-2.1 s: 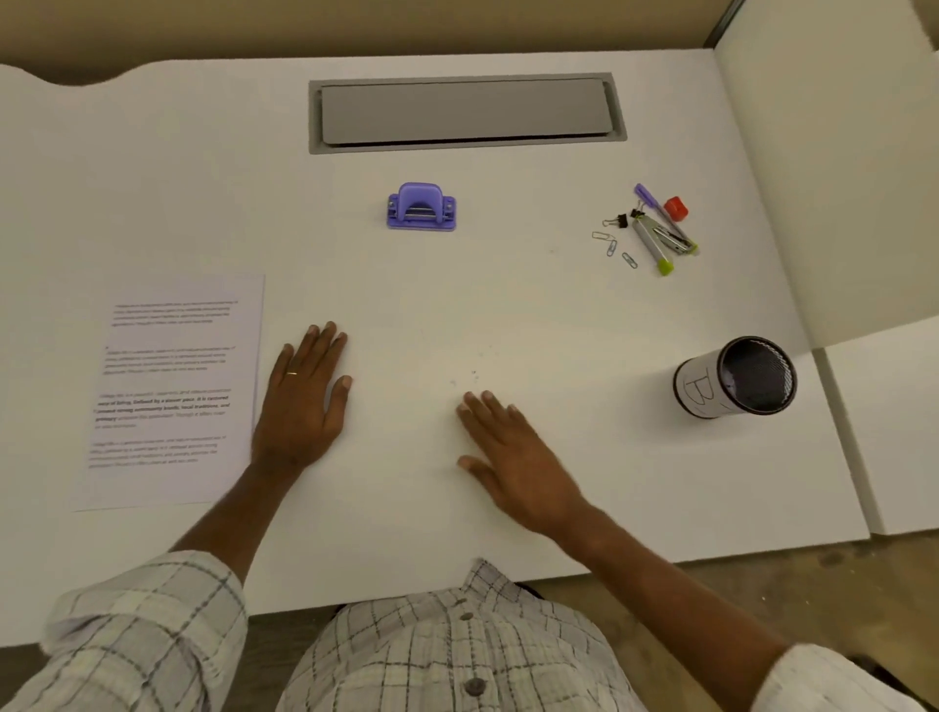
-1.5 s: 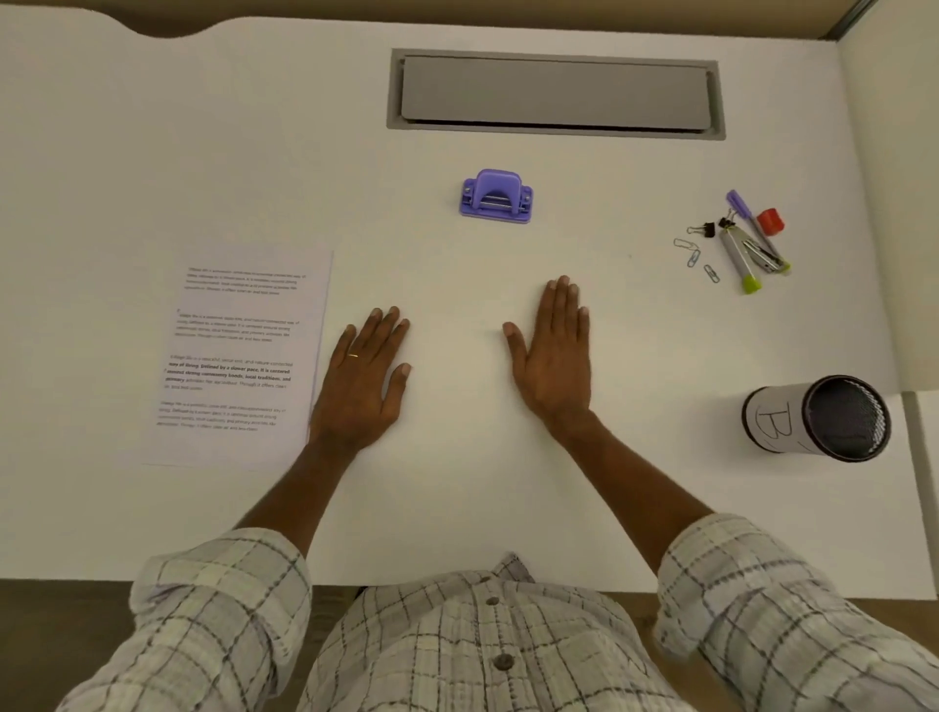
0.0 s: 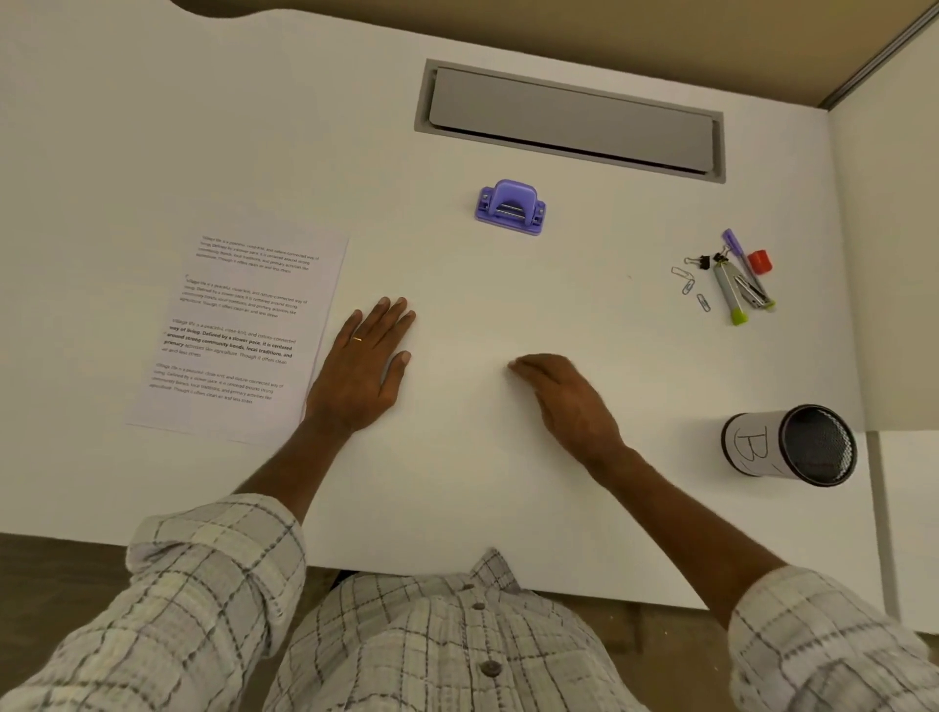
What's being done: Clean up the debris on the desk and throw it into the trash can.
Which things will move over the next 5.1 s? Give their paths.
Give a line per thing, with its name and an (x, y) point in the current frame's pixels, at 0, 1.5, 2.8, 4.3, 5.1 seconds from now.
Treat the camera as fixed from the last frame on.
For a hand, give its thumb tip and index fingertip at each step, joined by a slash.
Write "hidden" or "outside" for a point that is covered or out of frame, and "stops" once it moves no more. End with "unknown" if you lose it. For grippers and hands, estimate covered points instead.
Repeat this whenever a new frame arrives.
right hand: (541, 388)/(519, 361) (680, 346)/(678, 340) (861, 433)/(849, 414) (480, 410)/(519, 365) (505, 405)/(489, 371)

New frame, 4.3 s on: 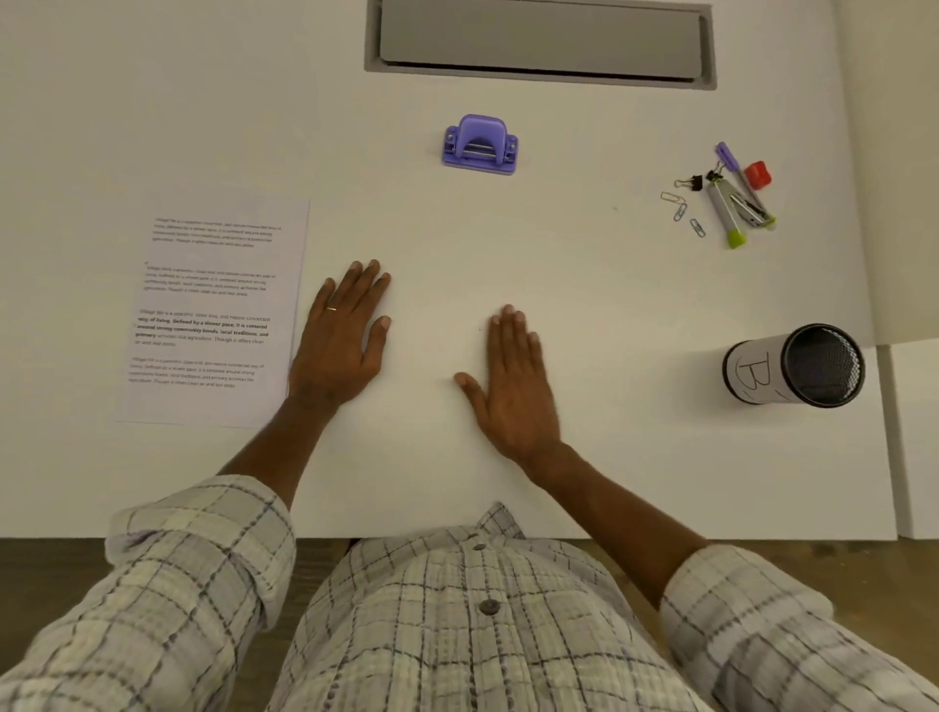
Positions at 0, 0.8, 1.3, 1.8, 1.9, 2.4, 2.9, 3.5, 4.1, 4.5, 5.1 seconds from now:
tiny paper scraps: (495, 329) (495, 329) (495, 329) (495, 329) (495, 329) (495, 329) (490, 336) (484, 345) (592, 306) hidden hidden
right hand: (467, 368)/(504, 317) (494, 361)/(473, 328) (499, 354)/(499, 334) (490, 304)/(481, 291) (504, 299)/(486, 284) (525, 339)/(516, 322) (491, 349)/(491, 332) (497, 339)/(499, 341) (602, 309)/(596, 304) (857, 347)/(856, 338) (857, 356)/(863, 356)

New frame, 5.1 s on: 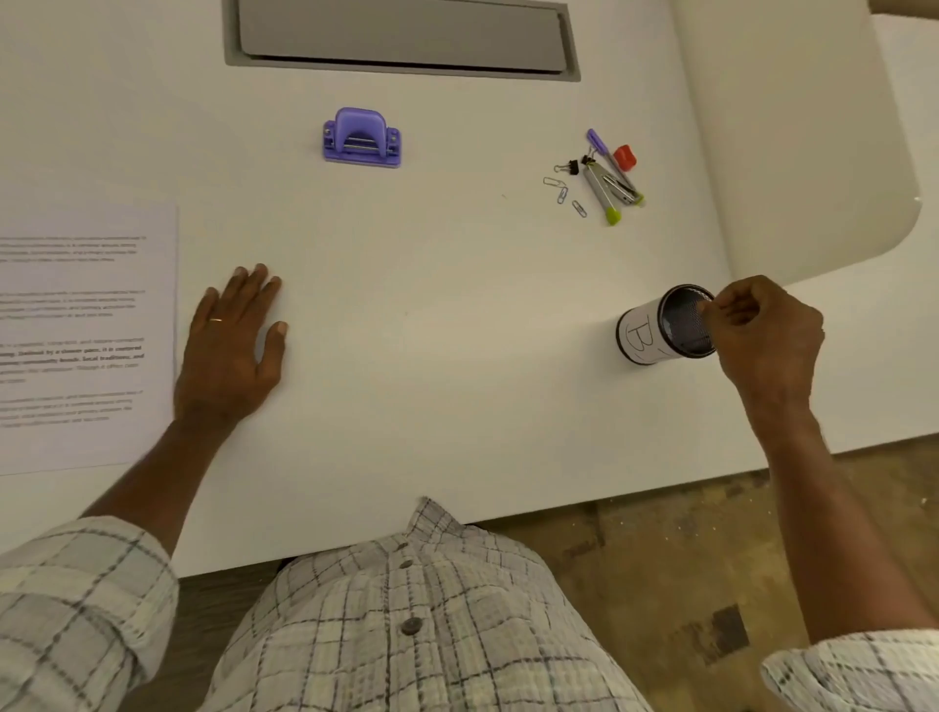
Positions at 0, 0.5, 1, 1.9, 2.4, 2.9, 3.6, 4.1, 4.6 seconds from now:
left hand: (277, 323)/(268, 276) (274, 323)/(267, 276) (275, 324)/(266, 277) (274, 323)/(266, 274) (274, 323)/(266, 275) (275, 323)/(265, 275) (271, 324)/(262, 277) (277, 324)/(269, 277) (302, 349)/(285, 305)
right hand: (712, 306)/(717, 306) (456, 337)/(458, 329) (417, 310)/(419, 313) (456, 320)/(456, 309) (406, 305)/(408, 306) (408, 303)/(408, 305) (642, 275)/(641, 272) (704, 313)/(708, 308) (466, 363)/(480, 312)

